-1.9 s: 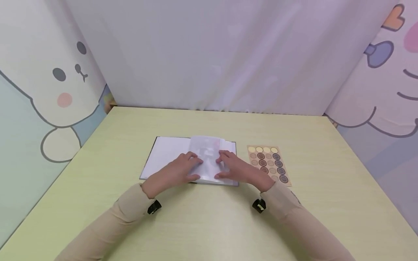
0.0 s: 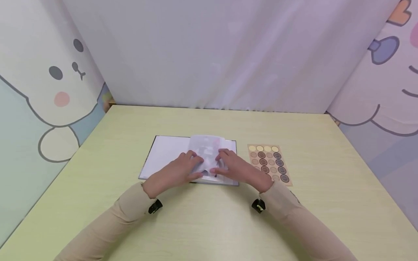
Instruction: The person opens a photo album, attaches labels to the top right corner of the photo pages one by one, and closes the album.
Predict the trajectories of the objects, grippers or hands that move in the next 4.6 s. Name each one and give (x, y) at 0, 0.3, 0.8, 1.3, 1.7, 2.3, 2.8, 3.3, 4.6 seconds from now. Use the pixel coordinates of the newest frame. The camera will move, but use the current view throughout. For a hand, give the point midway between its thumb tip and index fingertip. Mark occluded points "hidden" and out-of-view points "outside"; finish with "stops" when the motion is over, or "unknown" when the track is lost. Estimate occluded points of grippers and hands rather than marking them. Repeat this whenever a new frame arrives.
translucent album page: (204, 156) (204, 156) (203, 151) (192, 147) (179, 153) (169, 151) (167, 155) stops
left hand: (202, 171) (201, 171) (197, 166) (187, 150) (175, 145) (154, 148) (147, 159) (146, 167) (183, 156)

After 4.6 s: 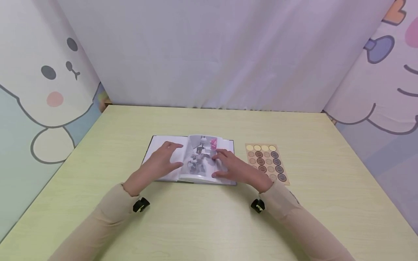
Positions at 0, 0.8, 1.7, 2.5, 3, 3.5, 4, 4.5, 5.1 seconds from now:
left hand: (180, 156) (199, 163) (204, 167) stops
right hand: (212, 169) (212, 169) (218, 163) (249, 153) stops

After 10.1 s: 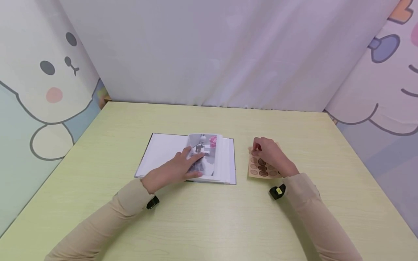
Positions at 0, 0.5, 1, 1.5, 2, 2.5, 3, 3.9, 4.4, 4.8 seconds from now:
round tan sticker: (255, 152) (253, 154) (253, 154) (253, 154) (255, 154) (254, 154) (241, 145) (213, 138) stops
right hand: (255, 153) (254, 156) (253, 155) (255, 154) (256, 153) (258, 152) (243, 144) (212, 137) stops

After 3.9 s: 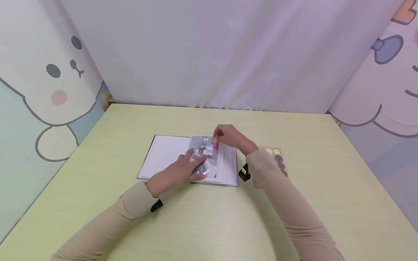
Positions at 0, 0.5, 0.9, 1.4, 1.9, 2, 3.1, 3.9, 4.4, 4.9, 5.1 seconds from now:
right hand: (214, 139) (214, 138) (215, 138) (213, 140) (213, 142) (213, 142) (222, 156) (214, 173) stops

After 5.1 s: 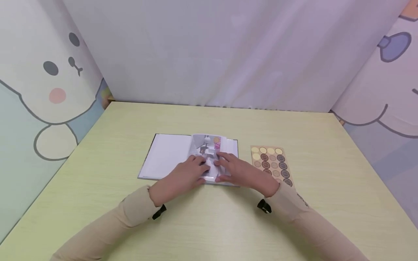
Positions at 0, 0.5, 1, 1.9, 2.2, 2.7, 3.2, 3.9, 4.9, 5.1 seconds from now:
album page with photo: (206, 157) (205, 157) (206, 156) (206, 154) (205, 151) (196, 145) (179, 151) (169, 152) (167, 157) (168, 157)
left hand: (207, 177) (208, 177) (208, 177) (207, 172) (205, 168) (191, 158) (166, 155) (143, 166) (143, 172) (154, 166)
right hand: (215, 173) (216, 173) (215, 172) (216, 164) (219, 163) (218, 169) stops

